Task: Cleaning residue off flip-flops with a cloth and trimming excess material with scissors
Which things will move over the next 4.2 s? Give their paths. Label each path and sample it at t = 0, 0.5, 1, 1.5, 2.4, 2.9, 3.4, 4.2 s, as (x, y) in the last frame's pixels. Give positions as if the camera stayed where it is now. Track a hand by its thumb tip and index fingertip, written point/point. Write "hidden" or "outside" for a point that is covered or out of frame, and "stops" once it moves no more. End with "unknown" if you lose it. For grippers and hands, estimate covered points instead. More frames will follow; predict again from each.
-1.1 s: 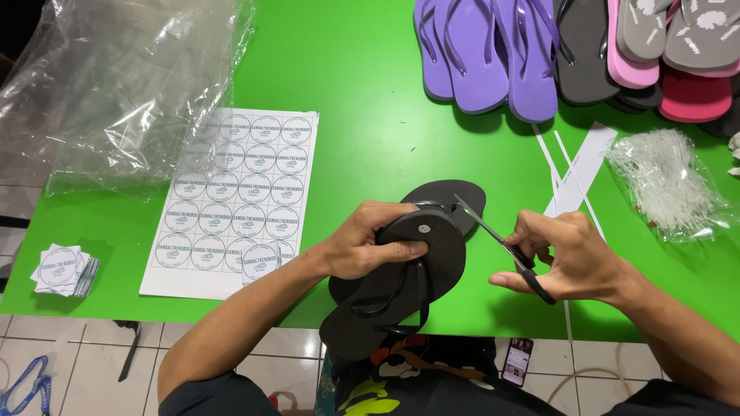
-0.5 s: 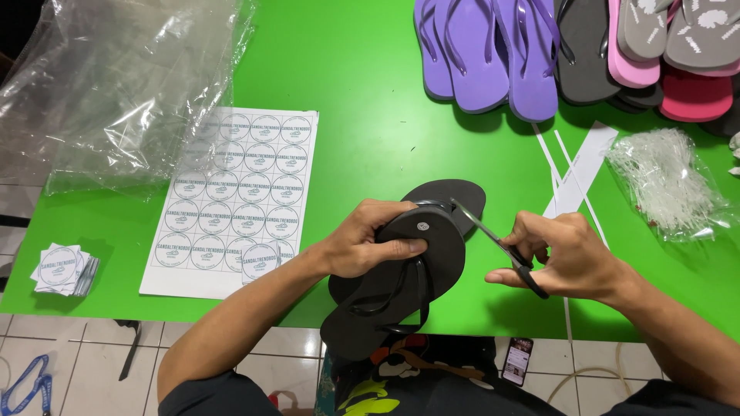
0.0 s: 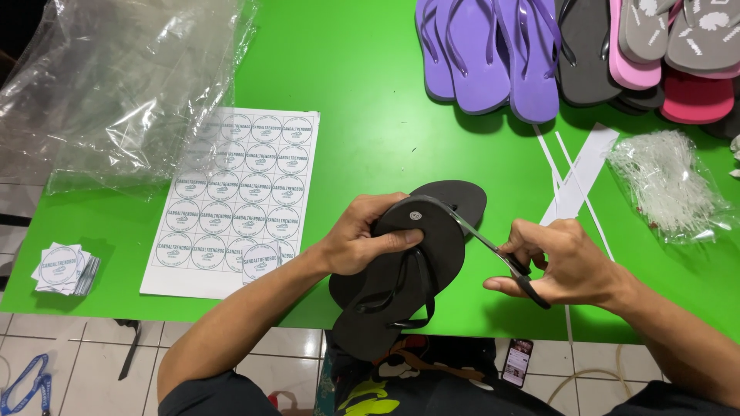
black flip-flop: (399, 275) (397, 277) (396, 284) (395, 285) (393, 286) (382, 290) (372, 292) (371, 294)
black-handled scissors: (498, 253) (501, 244) (494, 254) (496, 256) (498, 259) (506, 257) stops
left hand: (419, 235)/(417, 230) (422, 237)/(425, 232) (426, 246)/(426, 242) (425, 248)/(433, 236) (426, 252)/(426, 245) (426, 263)/(415, 260) (424, 268)/(415, 263) (424, 269)/(415, 266)
right hand: (492, 294)/(514, 261) (491, 276)/(504, 251) (490, 284)/(503, 261) (490, 303)/(511, 263) (494, 304)/(514, 266) (504, 303)/(525, 263) (514, 307)/(536, 273) (511, 299)/(533, 269)

